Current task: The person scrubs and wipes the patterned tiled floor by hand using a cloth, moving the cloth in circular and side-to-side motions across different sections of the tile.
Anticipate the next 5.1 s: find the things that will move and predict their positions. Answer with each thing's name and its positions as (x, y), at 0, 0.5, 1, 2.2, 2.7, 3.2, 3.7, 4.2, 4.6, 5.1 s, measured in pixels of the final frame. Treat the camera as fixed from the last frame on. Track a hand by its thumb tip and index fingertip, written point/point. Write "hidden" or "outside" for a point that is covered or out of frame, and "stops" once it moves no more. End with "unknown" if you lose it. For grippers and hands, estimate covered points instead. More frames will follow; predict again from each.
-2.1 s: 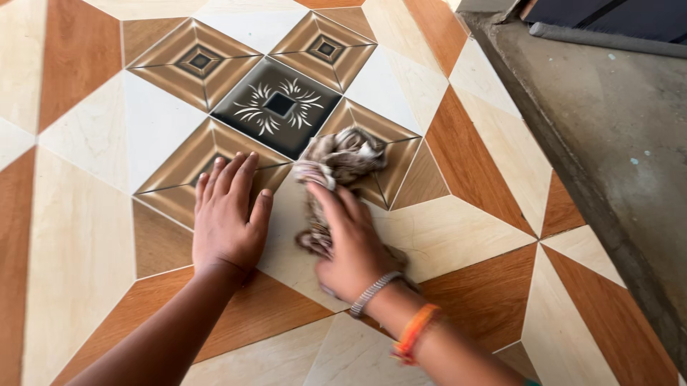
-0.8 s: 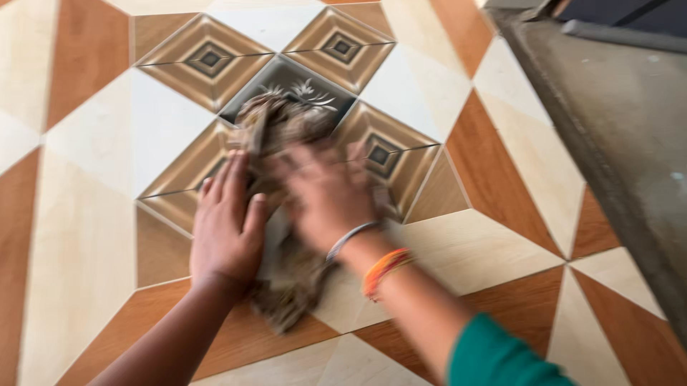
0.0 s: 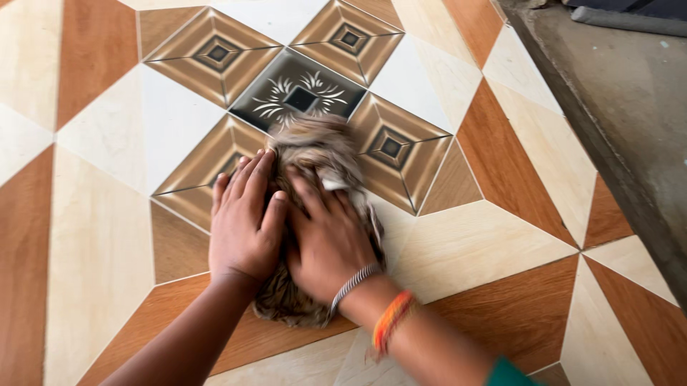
crumpled grey-brown cloth: (317, 209) (467, 219) (310, 203) (348, 203) (455, 212) (361, 201) (456, 185) (348, 201) (526, 227) (313, 211)
right hand: (291, 238)/(281, 189) (463, 244)/(482, 198) (287, 233)/(273, 185) (344, 227)/(335, 181) (433, 224)/(452, 183) (395, 222)/(386, 186) (413, 196)/(432, 140) (362, 200)/(363, 176) (503, 231)/(527, 207) (295, 214)/(296, 173)

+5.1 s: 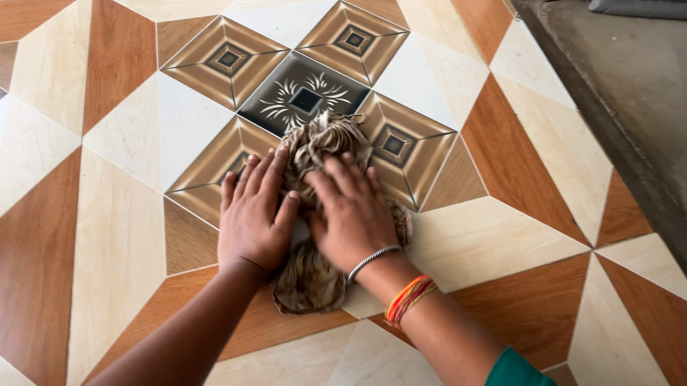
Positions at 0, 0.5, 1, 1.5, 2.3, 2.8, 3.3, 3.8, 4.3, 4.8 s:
crumpled grey-brown cloth: (327, 204) (601, 205) (501, 157) (633, 216) (615, 217) outside outside (676, 279) (599, 184) (665, 285)
left hand: (295, 193)/(279, 145) (363, 163)/(355, 120) (499, 116)/(493, 87) (507, 113)/(502, 81) (550, 137)/(555, 108) outside outside outside (501, 141)/(521, 110) (508, 118)/(520, 76)
right hand: (311, 207)/(311, 169) (577, 203)/(618, 183) (484, 118)/(496, 96) (614, 206)/(645, 194) (624, 218)/(651, 198) outside outside (648, 267)/(666, 257) (607, 171)/(626, 146) (638, 266)/outside

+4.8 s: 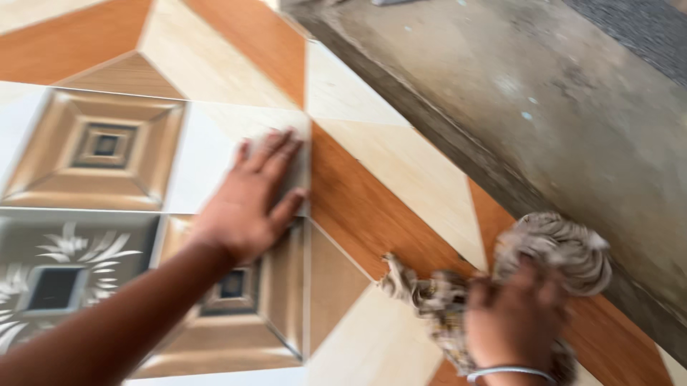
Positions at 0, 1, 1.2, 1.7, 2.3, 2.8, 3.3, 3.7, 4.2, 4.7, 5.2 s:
crumpled grey-brown cloth: (515, 284) (27, 356) (249, 299) (305, 326) (211, 269) (226, 273) (224, 289) (479, 325) (94, 376) outside outside
left hand: (302, 190)/(294, 133) (17, 212)/(22, 171) (91, 264)/(77, 193) (64, 270)/(53, 211) (23, 296)/(10, 239) outside (13, 320)/(8, 247) outside outside outside outside
right hand: (489, 276)/(536, 261) (45, 334)/(53, 276) (272, 296)/(287, 257) (249, 339)/(315, 287) (243, 234)/(250, 195) (110, 312)/(203, 237) (233, 301)/(240, 245) (438, 320)/(492, 292) outside/(81, 334) outside outside

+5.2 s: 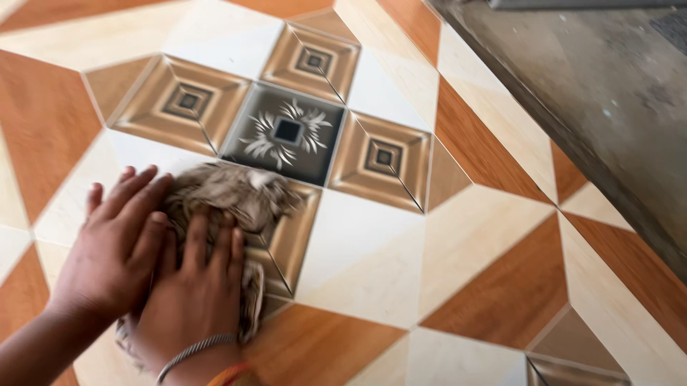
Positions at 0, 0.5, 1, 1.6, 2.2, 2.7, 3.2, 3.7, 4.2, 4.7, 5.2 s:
crumpled grey-brown cloth: (215, 236) (382, 169) (455, 176) (495, 150) (338, 91) (456, 104) (375, 83) (454, 140) (414, 184) (418, 142) (424, 182)
left hand: (160, 221)/(169, 182) (264, 176)/(265, 126) (302, 150)/(297, 108) (293, 128)/(292, 100) (288, 123)/(289, 73) (282, 122)/(281, 74) (280, 111)/(271, 70) (285, 118)/(273, 78) (285, 118)/(277, 83) (289, 129)/(287, 87) (331, 160)/(328, 126)
right hand: (141, 281)/(182, 212) (370, 181)/(381, 155) (396, 166)/(429, 135) (479, 159)/(497, 139) (309, 111)/(311, 81) (451, 128)/(448, 106) (342, 98)/(344, 57) (449, 161)/(453, 134) (371, 197)/(385, 166) (417, 160)/(425, 133) (375, 189)/(387, 155)

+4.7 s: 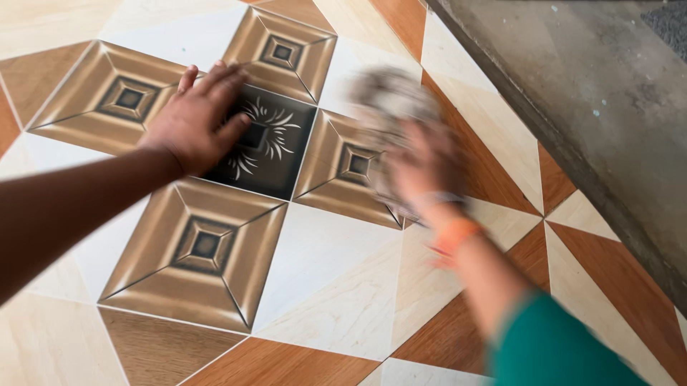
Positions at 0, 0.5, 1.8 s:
crumpled grey-brown cloth: (397, 134) (401, 180) (445, 199)
left hand: (248, 117)/(246, 67) (297, 154)/(295, 114) (371, 159)/(357, 118)
right hand: (396, 154)/(405, 124) (347, 187)/(361, 149) (418, 236)/(424, 206)

